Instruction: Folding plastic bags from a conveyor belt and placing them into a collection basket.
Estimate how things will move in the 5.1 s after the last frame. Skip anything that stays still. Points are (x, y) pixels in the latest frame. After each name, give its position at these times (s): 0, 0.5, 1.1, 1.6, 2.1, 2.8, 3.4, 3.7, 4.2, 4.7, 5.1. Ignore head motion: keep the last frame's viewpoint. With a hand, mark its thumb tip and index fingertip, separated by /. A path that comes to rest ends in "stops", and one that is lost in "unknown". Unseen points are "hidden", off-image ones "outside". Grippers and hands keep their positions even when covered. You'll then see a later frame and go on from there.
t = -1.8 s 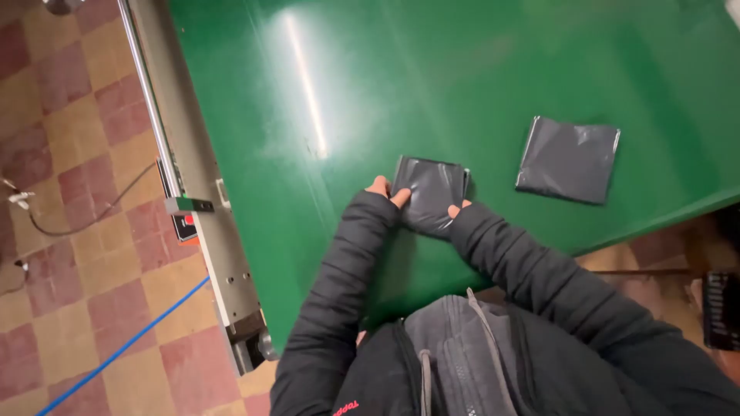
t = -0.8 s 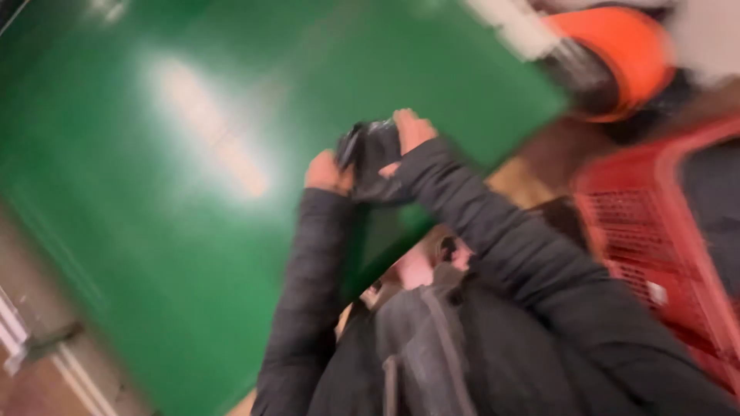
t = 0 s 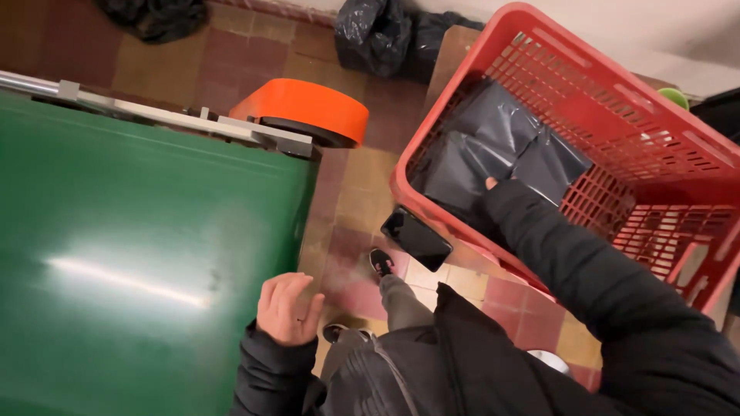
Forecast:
dark gray plastic bag: (465, 173) (434, 151) hidden hidden hidden hidden hidden hidden hidden hidden hidden
dark gray plastic bag: hidden outside (36, 339) (98, 283) (96, 334) (123, 269) (154, 293) (153, 288) (136, 311) (184, 277) (189, 276)
left hand: (316, 290)/(305, 276) (301, 314)/(291, 303) (264, 349)/(221, 344) (252, 349)/(215, 337) (196, 401)/(189, 393) (68, 305)/(61, 313) (135, 346)/(160, 293) (169, 318)/(169, 303) (196, 346)/(176, 343) (192, 280)/(220, 283) (163, 319)/(158, 320)
right hand: (490, 171)/(499, 163) (431, 176)/(425, 167) (361, 134)/(387, 148) (253, 201)/(255, 179) (267, 186)/(255, 192) (113, 199)/(82, 180) (185, 228)/(169, 229) (203, 232)/(192, 231) (209, 234)/(198, 238) (236, 281)/(226, 286) (252, 238)/(248, 212)

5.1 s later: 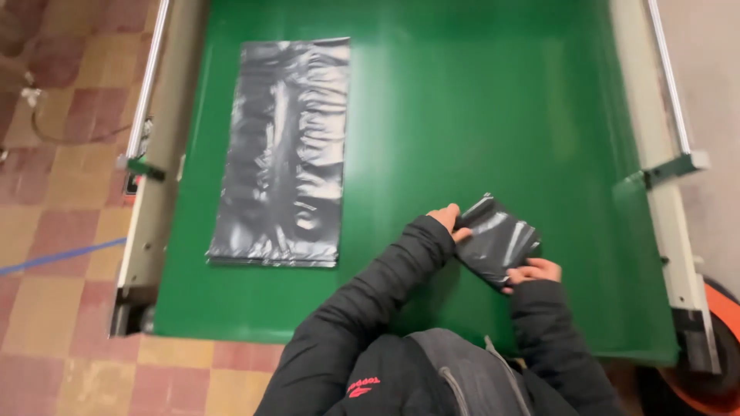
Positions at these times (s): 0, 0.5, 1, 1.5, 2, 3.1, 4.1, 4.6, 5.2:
dark gray plastic bag: (497, 240) (524, 246) (524, 246) (524, 246) (524, 246) (524, 246) (524, 246) (508, 234) outside
dark gray plastic bag: (286, 153) (298, 179) (335, 212) (364, 201) (366, 202) (384, 230) (473, 248) (497, 236) outside
left hand: (462, 230)/(448, 219) (317, 293)/(310, 267) (280, 314)/(279, 304) (303, 150)/(298, 149) (332, 163)/(323, 160) (340, 283)/(345, 277) (449, 239)/(450, 228) (494, 220)/(476, 206) outside
right hand: (511, 270)/(531, 259) (356, 258)/(355, 230) (394, 306)/(393, 297) (402, 158)/(408, 151) (393, 153)/(397, 141) (352, 285)/(339, 261) (480, 267)/(496, 252) (519, 250)/(544, 243) outside

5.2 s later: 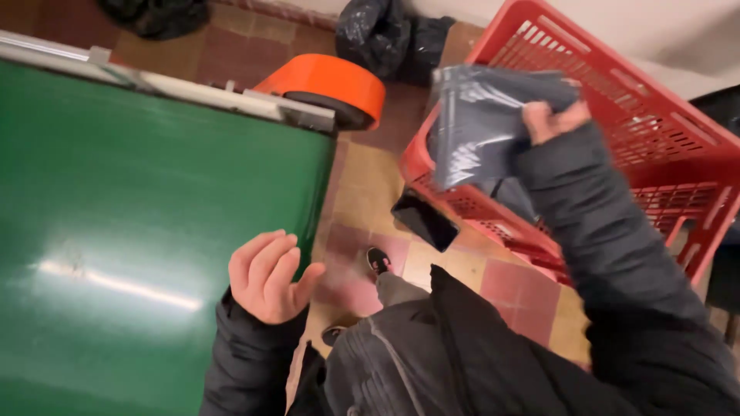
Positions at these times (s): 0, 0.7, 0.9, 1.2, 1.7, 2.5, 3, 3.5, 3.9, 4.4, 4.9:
dark gray plastic bag: (491, 125) (514, 179) (514, 179) hidden hidden hidden hidden hidden hidden hidden hidden
dark gray plastic bag: hidden outside outside outside (86, 275) (113, 336) (153, 271) (128, 280) (153, 284) (173, 284) (206, 252)
left hand: (318, 259)/(294, 254) (271, 318)/(257, 316) (278, 322)/(267, 317) (256, 359)/(243, 356) (269, 328)/(229, 319) (217, 393)/(208, 387) (72, 316)/(78, 313) (132, 286)/(147, 267) (132, 348)/(156, 298) (242, 310)/(241, 297) (177, 279)/(177, 281)
right hand: (527, 112)/(515, 93) (444, 136)/(439, 119) (345, 172)/(336, 157) (265, 226)/(252, 210) (235, 173)/(229, 157) (283, 178)/(256, 186) (136, 186)/(131, 171) (117, 212)/(104, 201) (220, 216)/(209, 222) (240, 303)/(209, 310) (243, 228)/(240, 224)

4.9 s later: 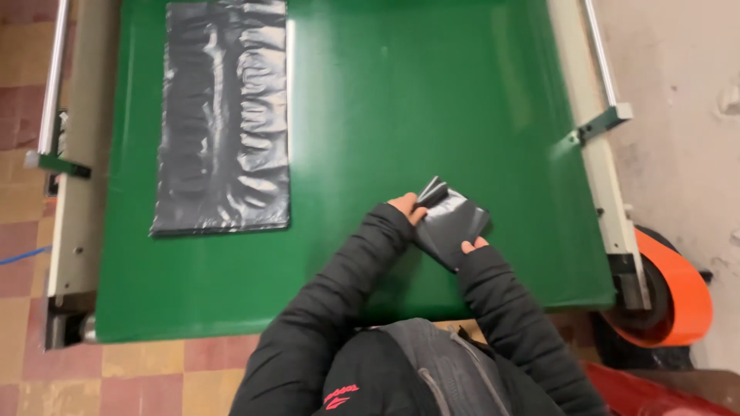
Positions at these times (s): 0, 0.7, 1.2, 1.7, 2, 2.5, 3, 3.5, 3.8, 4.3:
dark gray plastic bag: (450, 223) (514, 233) stops
dark gray plastic bag: (224, 118) (251, 138) (305, 202) (349, 209) (345, 204) (340, 220) (356, 221) (356, 208) (356, 214) (372, 230)
left hand: (429, 211)/(417, 205) (277, 248)/(267, 233) (228, 318)/(234, 304) (274, 144)/(268, 141) (288, 151)/(273, 139) (238, 183)/(280, 184) (308, 273)/(305, 269) (304, 250)/(308, 243) (306, 267)/(301, 251) (330, 198)/(344, 224)
right hand: (464, 240)/(458, 232) (317, 206)/(314, 187) (374, 301)/(366, 290) (394, 142)/(397, 139) (379, 146)/(389, 130) (382, 241)/(374, 234) (334, 272)/(324, 255) (330, 248)/(330, 240) (336, 254)/(334, 244) (380, 263)/(378, 251)

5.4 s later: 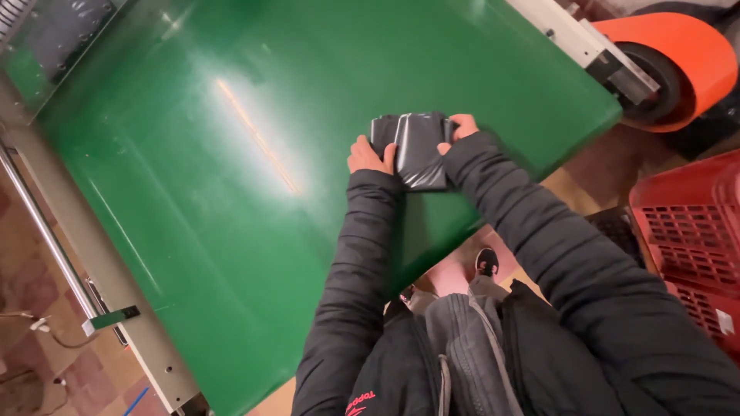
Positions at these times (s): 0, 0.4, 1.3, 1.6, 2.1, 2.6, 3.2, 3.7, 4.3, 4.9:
dark gray plastic bag: (413, 141) (456, 183) (711, 208) hidden hidden hidden hidden hidden hidden hidden
dark gray plastic bag: (415, 151) (431, 183) (702, 209) (694, 186) hidden hidden hidden hidden hidden hidden
dark gray plastic bag: hidden hidden hidden (347, 61) (347, 61) (338, 123) (313, 139) (339, 210) (340, 165) (356, 189)
left hand: (392, 144)/(363, 136) (426, 182)/(427, 168) (473, 235)/(474, 223) (470, 234)/(471, 221) (455, 245)/(453, 235) (404, 245)/(386, 221) (388, 236)/(368, 230) (332, 259)/(331, 253) (288, 166)/(274, 164) (294, 217)/(323, 184)
right hand: (440, 146)/(454, 119) (462, 178)/(461, 127) (714, 223)/outside (734, 206)/outside (640, 137)/(646, 114) (464, 130)/(480, 102) (434, 116)/(437, 88) (501, 156)/(484, 155) (372, 105)/(368, 78) (432, 163)/(419, 158)

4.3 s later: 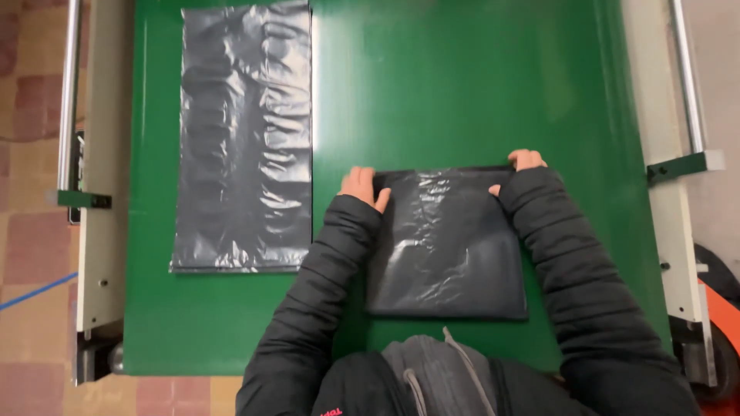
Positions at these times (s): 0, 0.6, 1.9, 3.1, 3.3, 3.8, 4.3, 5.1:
dark gray plastic bag: (446, 243) (439, 275) (455, 309) (513, 306) stops
dark gray plastic bag: (245, 139) (245, 139) (245, 139) (304, 272) (344, 259) (346, 251) (346, 269) (361, 273)
left hand: (387, 190)/(373, 175) (342, 224)/(392, 218) (414, 277)/(392, 267) (233, 339)/(241, 327) (260, 223)/(264, 214) (302, 222)/(290, 205) (252, 240)/(293, 237) (328, 281)/(333, 275)
right hand: (492, 188)/(510, 164) (510, 291)/(504, 278) (526, 297)/(540, 296) (400, 310)/(400, 297) (403, 215)/(411, 208) (388, 194)/(398, 176) (392, 303)/(384, 299) (360, 313)/(354, 300)

